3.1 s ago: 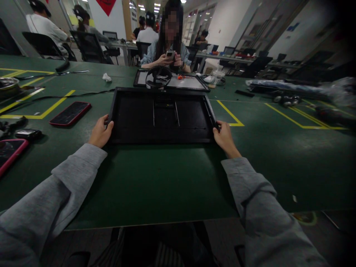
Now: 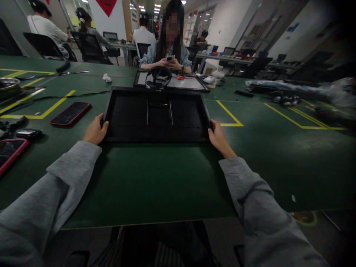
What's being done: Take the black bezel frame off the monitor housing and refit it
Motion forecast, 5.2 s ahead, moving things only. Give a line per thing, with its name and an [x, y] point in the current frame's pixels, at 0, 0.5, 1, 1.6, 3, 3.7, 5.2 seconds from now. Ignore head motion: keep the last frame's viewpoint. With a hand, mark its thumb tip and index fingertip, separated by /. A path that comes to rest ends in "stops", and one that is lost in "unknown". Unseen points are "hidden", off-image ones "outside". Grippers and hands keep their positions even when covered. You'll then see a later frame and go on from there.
left hand: [108, 123]/[105, 114] [108, 122]/[104, 115] [109, 122]/[106, 117] [104, 120]/[104, 116] [126, 128]/[131, 115] [146, 145]/[154, 137] [144, 143]/[142, 138]
right hand: [208, 129]/[209, 120] [209, 128]/[210, 120] [208, 130]/[209, 119] [209, 125]/[209, 121] [194, 126]/[198, 114] [164, 148]/[158, 137] [171, 142]/[169, 138]

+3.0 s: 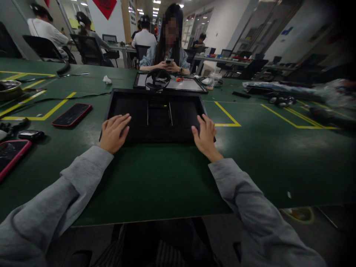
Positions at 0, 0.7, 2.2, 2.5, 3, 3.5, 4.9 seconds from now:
left hand: [128, 128]/[132, 116] [146, 145]/[154, 138] [145, 143]/[143, 138] [144, 143]/[143, 138] [137, 144]/[129, 139] [136, 144]/[129, 138] [150, 143]/[142, 139]
right hand: [193, 126]/[197, 115] [165, 147]/[158, 137] [171, 142]/[169, 138] [171, 142]/[169, 138] [179, 142]/[184, 140] [180, 141]/[184, 140] [166, 144]/[171, 138]

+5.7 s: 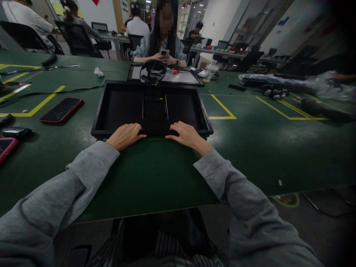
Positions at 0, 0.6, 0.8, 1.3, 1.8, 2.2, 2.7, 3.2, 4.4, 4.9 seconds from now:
black rectangular bezel frame: [152, 108] [153, 108] [153, 108] [152, 108] [158, 51] [154, 105] [153, 108] [156, 108] [241, 105] [242, 105]
black monitor housing: [154, 111] [154, 111] [154, 111] [154, 111] [154, 111] [154, 111] [154, 111] [159, 110] [241, 107] [240, 107]
left hand: [147, 136]/[139, 131] [144, 134]/[137, 129] [137, 126]/[133, 125] [105, 117]/[102, 111] [81, 98]/[65, 79] [103, 113]/[99, 108] [103, 114]/[101, 111] [109, 115]/[108, 112] [108, 115]/[110, 110] [111, 117]/[114, 113]
right hand: [166, 137]/[170, 131] [173, 136]/[174, 130] [176, 130]/[177, 128] [202, 122]/[205, 115] [230, 107]/[250, 86] [205, 116]/[209, 107] [202, 120]/[205, 111] [200, 114]/[203, 105] [211, 123]/[208, 114] [214, 120]/[218, 114]

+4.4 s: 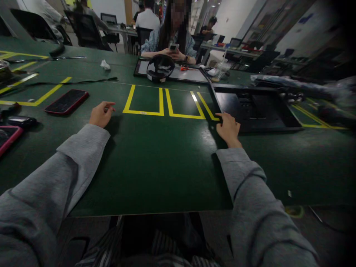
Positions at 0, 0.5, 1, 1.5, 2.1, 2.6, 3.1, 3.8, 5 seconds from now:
black rectangular bezel frame: [254, 108] [255, 108] [255, 108] [255, 108] [238, 88] [151, 113] [151, 115] [150, 151] [161, 119]
left hand: [112, 109]/[114, 104] [116, 112]/[118, 107] [116, 113]/[119, 108] [117, 113]/[119, 108] [116, 111]/[118, 107] [96, 101]/[101, 101] [125, 121]/[123, 113] [110, 113]/[109, 108] [121, 119]/[112, 102]
right hand: [219, 124]/[216, 114] [221, 121]/[227, 115] [221, 122]/[227, 118] [221, 120]/[227, 119] [225, 107]/[227, 110] [168, 147]/[174, 147] [182, 127]/[179, 134] [200, 128]/[196, 120] [207, 123]/[211, 114]

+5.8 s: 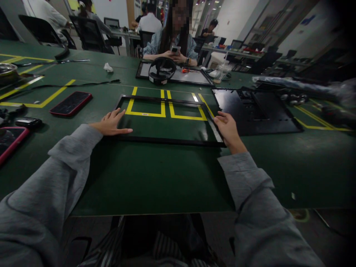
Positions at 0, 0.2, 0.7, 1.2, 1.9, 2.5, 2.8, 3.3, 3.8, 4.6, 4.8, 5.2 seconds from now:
black rectangular bezel frame: [164, 119] [163, 120] [164, 120] [160, 115] [154, 125] [163, 120] [162, 114] [166, 92] [164, 84] [165, 86] [161, 92] [160, 103]
black monitor housing: [256, 111] [256, 111] [256, 111] [256, 111] [256, 111] [256, 111] [256, 111] [257, 111] [227, 114] [192, 119] stops
left hand: [131, 130]/[124, 111] [129, 119]/[123, 106] [140, 130]/[138, 113] [128, 117]/[123, 104] unknown
right hand: [212, 118]/[215, 111] [213, 118]/[215, 114] [213, 127]/[209, 122] [203, 129]/[202, 127] [182, 143]/[182, 124] [191, 129]/[189, 120] [210, 121]/[217, 112] [225, 129]/[223, 119] [182, 133]/[179, 121] [173, 130]/[174, 118] [165, 138]/[168, 121] [174, 124]/[167, 130]

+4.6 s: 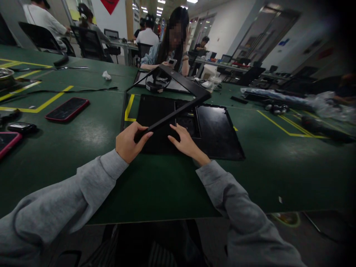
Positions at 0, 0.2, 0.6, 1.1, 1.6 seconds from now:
black rectangular bezel frame: [161, 96] [157, 102] [156, 111] [157, 114] [160, 114]
left hand: [152, 133]/[146, 130] [154, 136]/[147, 133] [158, 143]/[153, 141] [138, 124]/[134, 115] [129, 119]/[123, 113]
right hand: [168, 137]/[169, 125] [161, 144]/[164, 128] [169, 131]/[163, 136] [178, 128]/[183, 139] [184, 125]/[189, 134]

